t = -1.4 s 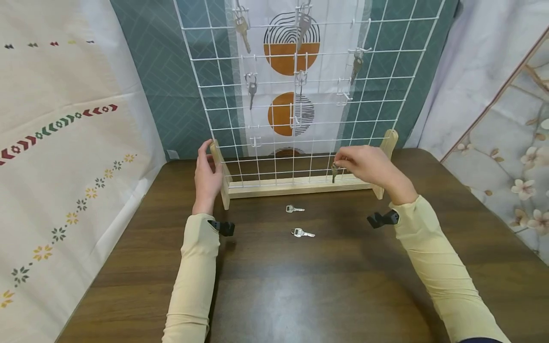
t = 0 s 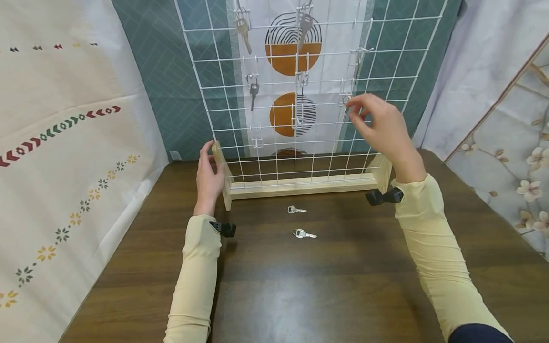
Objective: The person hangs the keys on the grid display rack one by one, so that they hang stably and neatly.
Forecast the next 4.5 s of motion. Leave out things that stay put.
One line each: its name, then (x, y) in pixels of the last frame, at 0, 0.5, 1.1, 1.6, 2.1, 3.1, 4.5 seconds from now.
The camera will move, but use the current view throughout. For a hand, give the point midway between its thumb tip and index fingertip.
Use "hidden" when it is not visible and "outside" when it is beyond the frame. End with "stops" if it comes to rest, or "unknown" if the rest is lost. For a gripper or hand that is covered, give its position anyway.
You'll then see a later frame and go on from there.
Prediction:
silver key with ring: (305, 233) (305, 233) (305, 233) (300, 237) (306, 167) (299, 133) (296, 130)
right hand: (344, 115) (314, 179) (291, 232) (298, 229) (303, 162) (298, 122) (290, 207)

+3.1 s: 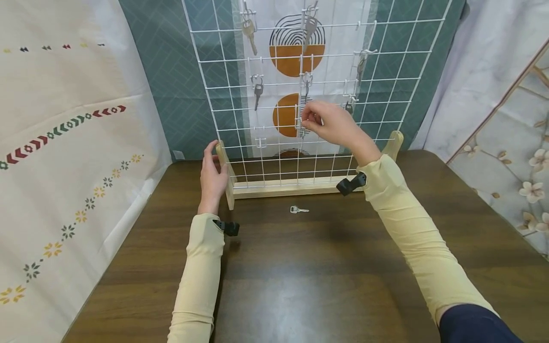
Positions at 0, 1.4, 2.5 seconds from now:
silver key with ring: (298, 210) (299, 210) (261, 156)
right hand: (301, 122) (292, 207) (253, 146)

